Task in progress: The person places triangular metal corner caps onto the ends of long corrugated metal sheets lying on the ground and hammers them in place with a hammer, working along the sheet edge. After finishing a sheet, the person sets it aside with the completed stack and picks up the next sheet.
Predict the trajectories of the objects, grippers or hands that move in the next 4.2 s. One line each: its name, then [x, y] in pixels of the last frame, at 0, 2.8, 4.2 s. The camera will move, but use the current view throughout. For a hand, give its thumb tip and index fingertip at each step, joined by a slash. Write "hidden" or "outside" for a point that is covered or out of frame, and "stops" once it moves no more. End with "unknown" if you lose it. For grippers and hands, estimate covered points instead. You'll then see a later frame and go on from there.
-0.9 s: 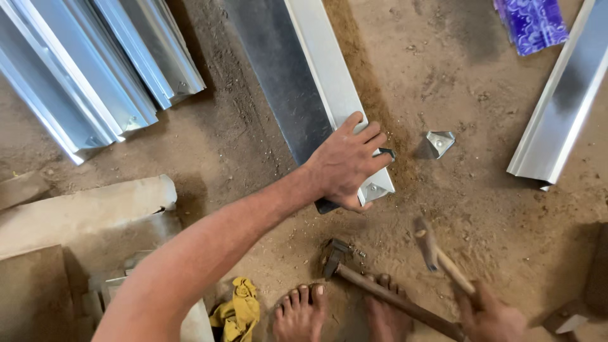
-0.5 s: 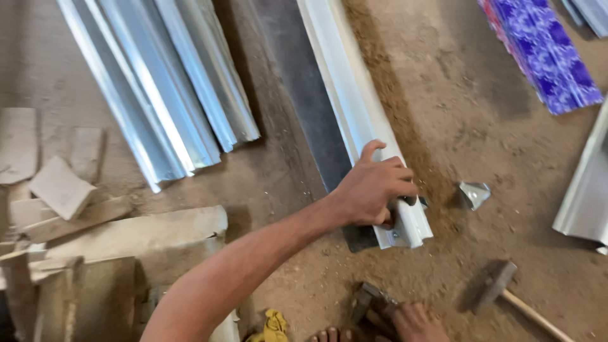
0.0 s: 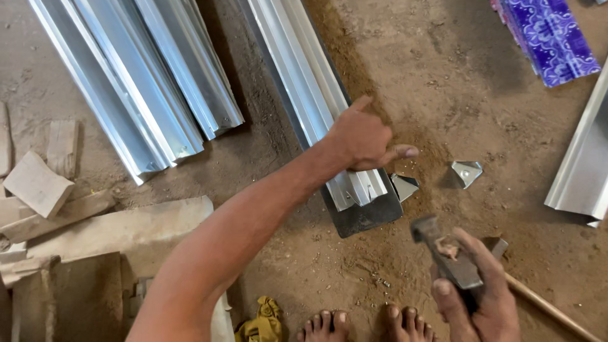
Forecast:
corrugated metal sheet: [309, 90] [51, 61] [147, 128]
hammer with dark handle: [456, 266] hidden [432, 316]
left hand: [416, 158]/[373, 162] [124, 104]/[85, 92] [339, 206]/[354, 169]

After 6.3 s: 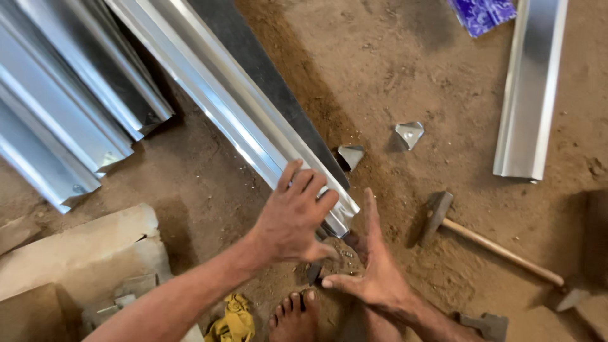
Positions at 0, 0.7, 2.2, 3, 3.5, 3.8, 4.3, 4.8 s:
corrugated metal sheet: [233, 109] [245, 103] [254, 147] [262, 158] [256, 148] [235, 160] [238, 152] [250, 142]
hammer with light wooden handle: [486, 242] [486, 242] [486, 242] [486, 242] [486, 242] [486, 242] [464, 234] [406, 251]
hammer with dark handle: [328, 280] [397, 269] [333, 290] stops
triangular metal corner cap: hidden hidden [312, 226] [307, 225] [305, 225] [277, 234] [285, 227] [301, 214]
left hand: [346, 256]/[325, 199] [309, 205]/[300, 175] [319, 236]/[304, 214] [322, 233]/[299, 195] [319, 233]/[297, 197] [293, 241]/[270, 204] [304, 232]/[282, 194] [314, 223]/[294, 188]
right hand: [322, 283]/[375, 192] [396, 279]/[397, 264] [328, 242]/[329, 222] [353, 261]/[346, 251] [357, 244]/[359, 237] [315, 212]/[310, 203] [468, 249]/[487, 240] [427, 287]/[429, 270]

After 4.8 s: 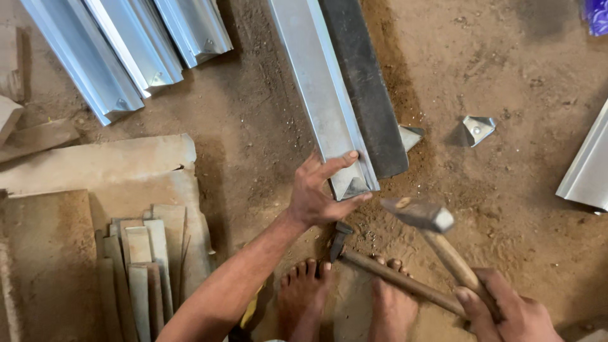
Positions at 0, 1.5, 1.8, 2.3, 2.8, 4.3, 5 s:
corrugated metal sheet: [321, 95] [326, 84] [324, 87] [346, 78] [345, 62] [359, 63] [391, 63]
hammer with light wooden handle: [447, 252] hidden [449, 262] [493, 278] [493, 278] [493, 278] [501, 282]
triangular metal corner cap: hidden hidden hidden hidden hidden [386, 177] [434, 165]
left hand: [366, 199]/[357, 157] [370, 195]/[360, 156] [369, 193]/[360, 153] [376, 175]/[398, 144] [354, 131]/[381, 102] [417, 157]/[382, 126] [432, 184]/[435, 115]
right hand: [463, 293]/[468, 276] [382, 284]/[383, 261] [455, 286]/[467, 272] [382, 238]/[368, 226] [382, 223]/[382, 216] [388, 173]/[383, 171] [446, 235]/[468, 215]

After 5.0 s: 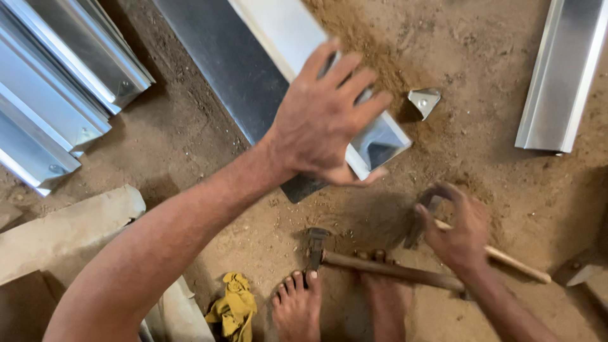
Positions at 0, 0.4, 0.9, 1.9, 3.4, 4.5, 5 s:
corrugated metal sheet: [309, 62] [284, 78] [281, 74] [279, 64] [220, 3] [210, 30] [202, 18]
hammer with light wooden handle: [480, 247] [466, 244] [433, 222] [554, 230] [471, 227] stops
hammer with dark handle: [380, 269] [380, 269] [380, 269] [380, 269] [339, 245] [290, 246] [356, 293]
triangular metal corner cap: [380, 154] [353, 171] [350, 172] [352, 167] hidden hidden hidden
left hand: [382, 174]/[369, 103] [353, 187]/[349, 127] [348, 187]/[351, 127] [345, 186]/[350, 130] [286, 131]/[305, 110] [352, 96]/[300, 104] [354, 92]/[300, 99]
right hand: [420, 212]/[436, 187] [494, 286]/[506, 274] [448, 266]/[455, 253] [420, 267]/[418, 249] [344, 243]/[345, 225] [322, 237]/[308, 196] [362, 229]/[363, 197]

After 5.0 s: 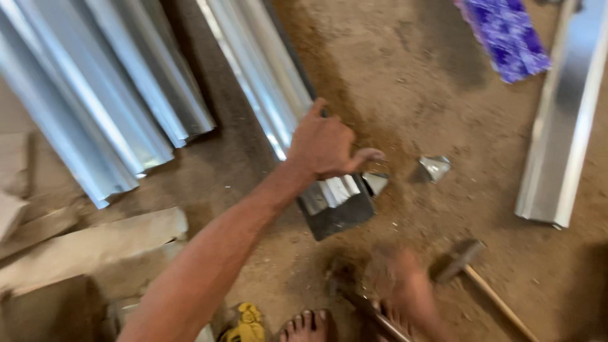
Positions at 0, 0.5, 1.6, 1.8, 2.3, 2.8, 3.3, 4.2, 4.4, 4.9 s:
corrugated metal sheet: [271, 90] [274, 97] [314, 120] [296, 119] [287, 135] [274, 129] [275, 125] [291, 133] [292, 135] [296, 152]
hammer with dark handle: [371, 312] [371, 312] [371, 312] [371, 312] [371, 312] [371, 312] [365, 313] [406, 252] [403, 245] [413, 279]
triangular metal corner cap: hidden [448, 193] [442, 251] [441, 264] [396, 265] hidden hidden hidden hidden hidden
left hand: [382, 157]/[335, 156] [379, 150]/[331, 161] [304, 125]/[320, 101] [347, 234]/[377, 202] [336, 234]/[368, 218] [356, 256]/[356, 217] [349, 255]/[333, 218] [343, 231]/[336, 203] [349, 231]/[341, 209] [354, 255]/[361, 230]
right hand: [375, 280]/[379, 248] [451, 209]/[463, 207] [457, 235]/[470, 215] [438, 270]/[456, 245] [382, 267]/[399, 238] [355, 302]/[407, 226] [360, 326]/[371, 297] [419, 235]/[421, 237] [418, 240]/[422, 242] [428, 275]/[426, 262]

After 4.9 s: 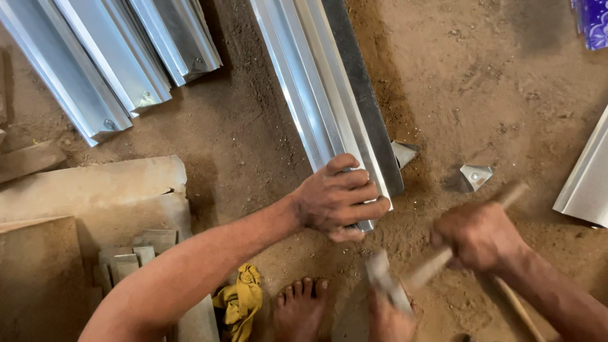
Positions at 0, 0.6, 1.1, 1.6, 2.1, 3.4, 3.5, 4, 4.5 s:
corrugated metal sheet: [318, 105] [311, 104] [305, 117] [313, 136] [310, 129] [308, 124] [307, 124] [305, 112] [310, 112]
hammer with light wooden handle: [515, 304] [515, 304] [515, 304] [515, 304] [515, 304] [452, 283] [427, 259] [439, 260] [466, 301]
hammer with dark handle: [435, 264] [439, 274] [386, 312] stops
triangular metal corner cap: hidden hidden [349, 223] [355, 218] [352, 217] [348, 207] [348, 208] [349, 209] [354, 202]
left hand: [369, 229]/[381, 203] [368, 227]/[381, 202] [363, 231]/[353, 198] [367, 227]/[351, 181] [366, 226]/[351, 184] [361, 218]/[348, 177] [360, 218]/[350, 178] [361, 216]/[348, 178] [364, 211]/[352, 170]
right hand: [440, 255]/[442, 242] [442, 266]/[441, 259] [356, 215]/[355, 217] [376, 247]/[366, 235] [382, 245]/[381, 239] [454, 312]/[459, 291] [438, 292]/[448, 278] [443, 287]/[450, 269] [445, 303]/[459, 280]

